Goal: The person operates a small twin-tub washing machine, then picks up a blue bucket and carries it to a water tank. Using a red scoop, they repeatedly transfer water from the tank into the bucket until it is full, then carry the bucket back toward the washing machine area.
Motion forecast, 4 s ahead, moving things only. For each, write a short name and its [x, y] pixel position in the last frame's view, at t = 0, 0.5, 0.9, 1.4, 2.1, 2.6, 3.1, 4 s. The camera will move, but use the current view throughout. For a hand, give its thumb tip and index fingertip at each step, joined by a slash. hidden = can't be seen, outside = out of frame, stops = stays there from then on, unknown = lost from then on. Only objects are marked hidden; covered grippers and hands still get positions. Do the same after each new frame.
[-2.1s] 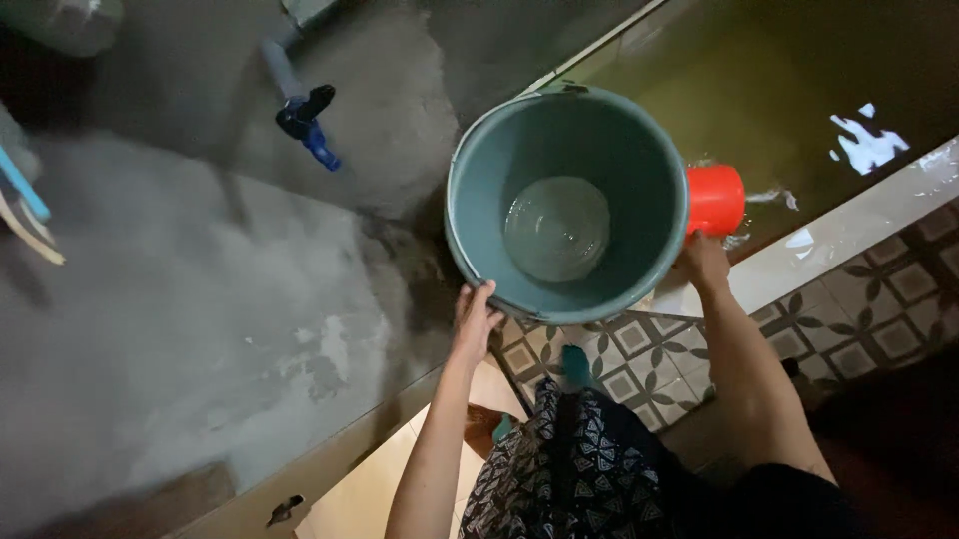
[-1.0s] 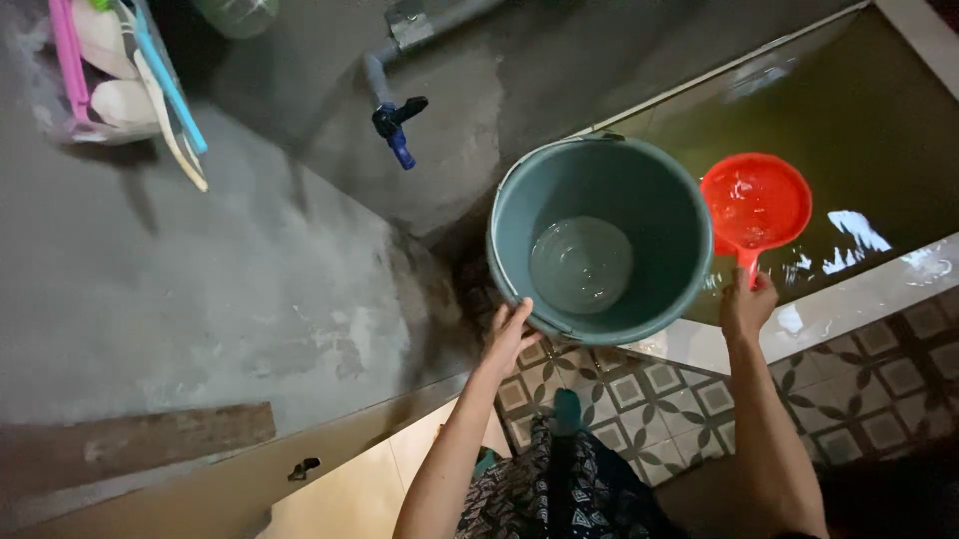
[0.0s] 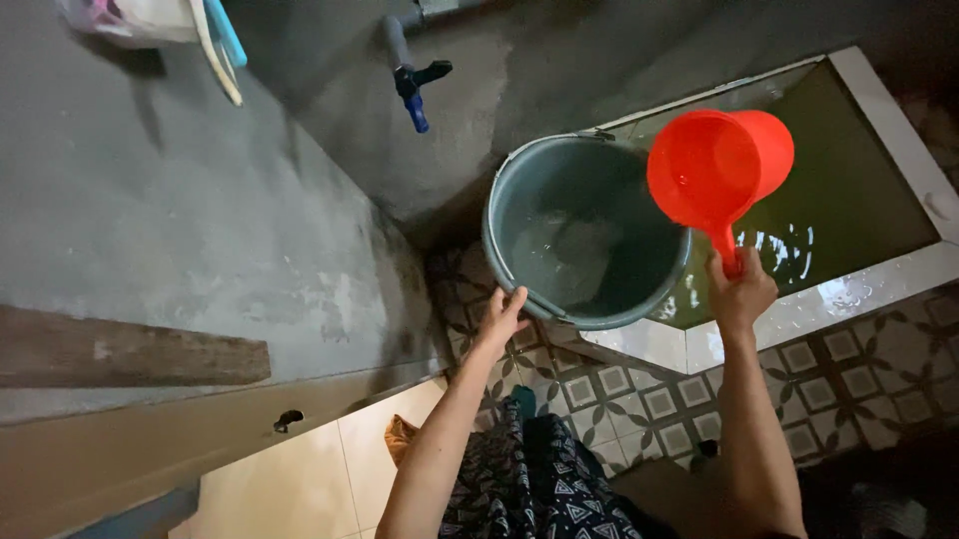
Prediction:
red plastic water scoop: [719, 168] [706, 172] [755, 223] [700, 266] [686, 273] [723, 232] [757, 166] [744, 169]
left hand: [526, 286]/[513, 284] [521, 287]/[512, 286] [517, 283]/[506, 286] [515, 290]/[493, 292] [510, 293]/[496, 295] [511, 286]/[491, 292] [513, 282]/[506, 286] [516, 281]/[511, 287]
right hand: [713, 247]/[730, 256] [699, 259]/[713, 272] [699, 276]/[725, 264] [667, 312]/[676, 302] [659, 297]/[661, 311] [695, 279]/[693, 290] [721, 246]/[727, 260] [702, 255]/[711, 267]

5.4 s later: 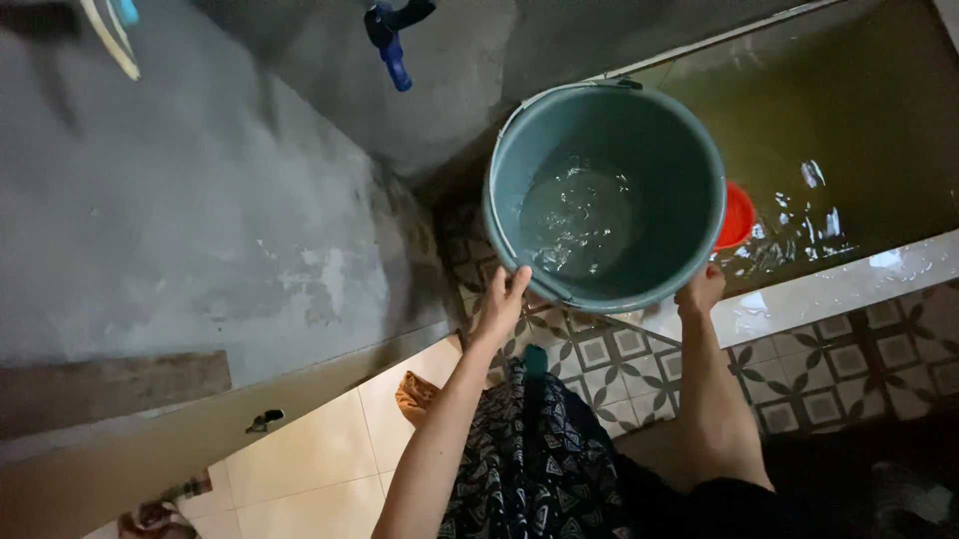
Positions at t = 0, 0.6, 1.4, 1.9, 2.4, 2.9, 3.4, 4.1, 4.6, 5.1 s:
red plastic water scoop: [734, 219] [860, 125] [780, 110] [791, 191] [733, 245] [721, 245] [771, 197] [792, 123] [768, 132] [756, 226]
left hand: [521, 268]/[510, 270] [529, 265]/[525, 265] [530, 264]/[531, 270] [527, 268]/[519, 274] [525, 267]/[521, 283] [526, 266]/[519, 279] [528, 267]/[519, 280] stops
right hand: [706, 258]/[693, 269] [799, 215]/[789, 222] [744, 219]/[765, 244] [733, 251]/[758, 239] [682, 289]/[685, 272] [687, 271]/[688, 287] [736, 253]/[730, 264] [758, 220]/[778, 244] [736, 235]/[754, 252] [715, 268]/[735, 262]

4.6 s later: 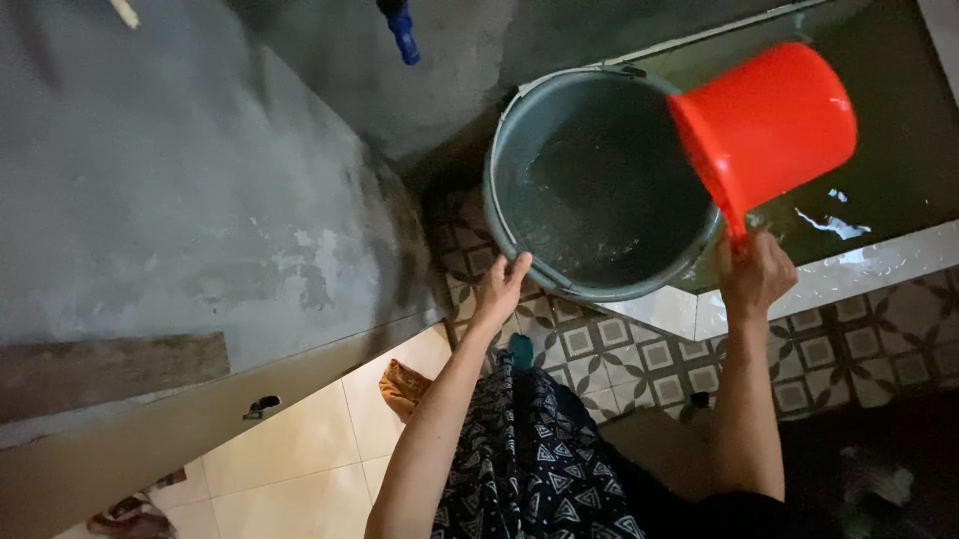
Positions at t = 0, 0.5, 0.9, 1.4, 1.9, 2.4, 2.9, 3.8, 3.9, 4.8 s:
blue-green plastic bucket: [604, 184] [600, 185] [597, 189] [600, 188] [600, 186] [599, 186] [600, 187] [587, 196] stops
red plastic water scoop: [764, 127] [743, 220] [719, 240] [718, 231] [794, 170] [800, 120] [756, 127] [725, 235] [718, 243] [712, 222]
left hand: [526, 256]/[520, 272] [525, 259]/[519, 271] [521, 263]/[513, 276] [520, 261]/[512, 281] [522, 258]/[516, 279] [523, 254]/[501, 255] [525, 254]/[527, 270] [516, 258]/[511, 266] [512, 261]/[506, 271] [515, 261]/[503, 267]
right hand: [728, 228]/[745, 245] [702, 261]/[721, 256] [679, 282]/[684, 273] [681, 261]/[677, 275] [752, 234]/[751, 250] [771, 213]/[776, 230] [734, 234]/[751, 254] [681, 276]/[691, 271] [672, 271]/[680, 269] [689, 251]/[684, 259]

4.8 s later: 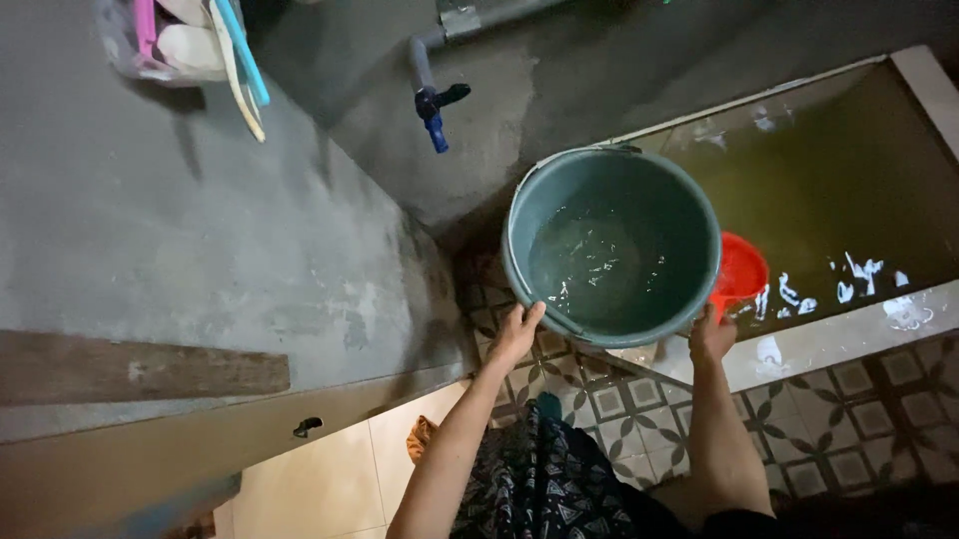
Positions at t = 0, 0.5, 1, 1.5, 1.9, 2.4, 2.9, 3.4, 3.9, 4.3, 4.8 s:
red plastic water scoop: [739, 269] [825, 199] [775, 175] [754, 179] [805, 221] [751, 278] [729, 296] [746, 263] [824, 186] [777, 175] [761, 174]
right hand: [719, 298]/[714, 307] [782, 267]/[787, 280] [757, 263]/[776, 280] [742, 272]/[758, 287] [755, 279]/[779, 278] [711, 320]/[718, 318] [689, 324]/[690, 329] [722, 297]/[722, 303] [789, 269]/[790, 282] [760, 267]/[779, 278] [742, 271]/[762, 301]

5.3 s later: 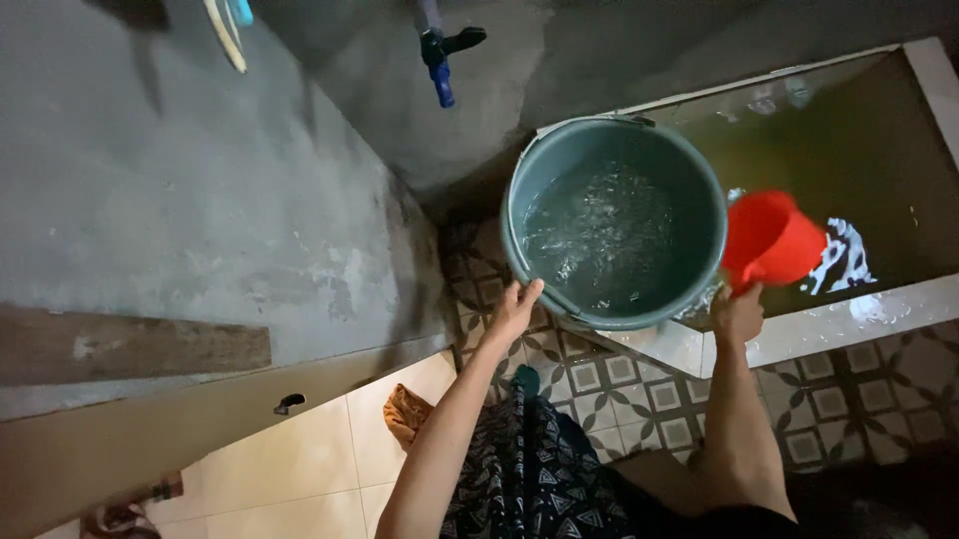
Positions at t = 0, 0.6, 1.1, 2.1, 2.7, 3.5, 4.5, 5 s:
red plastic water scoop: [770, 240] [716, 279] [724, 262] [796, 168] [766, 149] [827, 239] [797, 350] [791, 345]
left hand: [541, 280]/[533, 289] [534, 283]/[527, 297] [539, 283]/[522, 289] [531, 279]/[526, 293] [531, 279]/[517, 303] [534, 279]/[526, 282] [526, 278]/[517, 284] [526, 279]/[514, 281]
right hand: [729, 287]/[755, 279] [681, 300]/[682, 299] [700, 293]/[690, 304] [773, 259]/[787, 275] [742, 253]/[761, 287] [750, 295]/[763, 303] [700, 334]/[734, 350] [689, 340]/[725, 352]

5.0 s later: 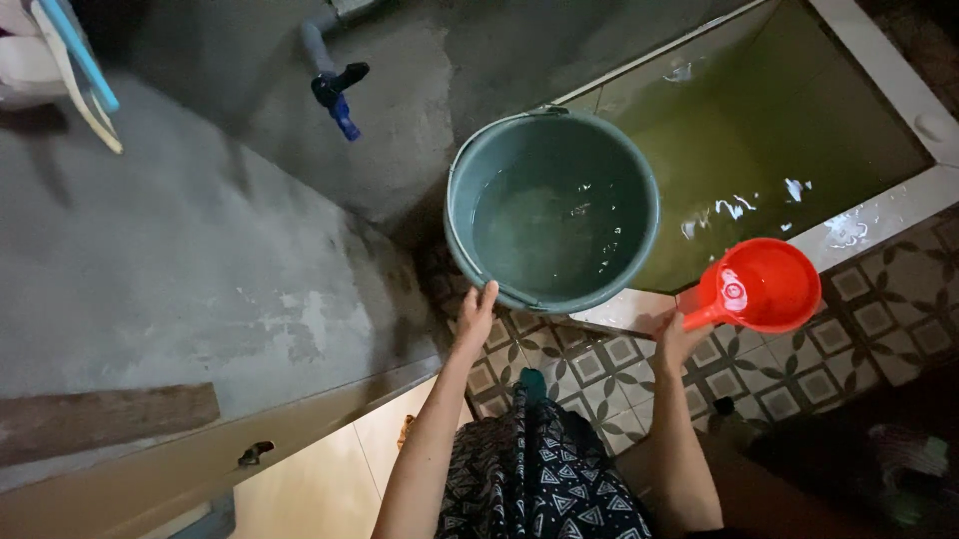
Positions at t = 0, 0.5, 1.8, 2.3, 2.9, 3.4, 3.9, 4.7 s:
blue-green plastic bucket: [551, 211] [553, 211] [558, 215] [563, 228] [557, 275] [538, 323] [529, 372] [493, 448]
left hand: [494, 281]/[486, 286] [495, 279]/[484, 281] [477, 238]/[453, 239] [476, 255]/[460, 249] [476, 309]/[465, 308] [461, 371]/[456, 363] [449, 413]/[444, 407] [421, 488]/[409, 461]
right hand: [666, 303]/[703, 307] [697, 285]/[738, 291] [631, 202]/[642, 203] [646, 221]/[648, 211] [632, 262]/[634, 242] [611, 301]/[614, 290] [602, 344]/[601, 329] [570, 423]/[574, 421]

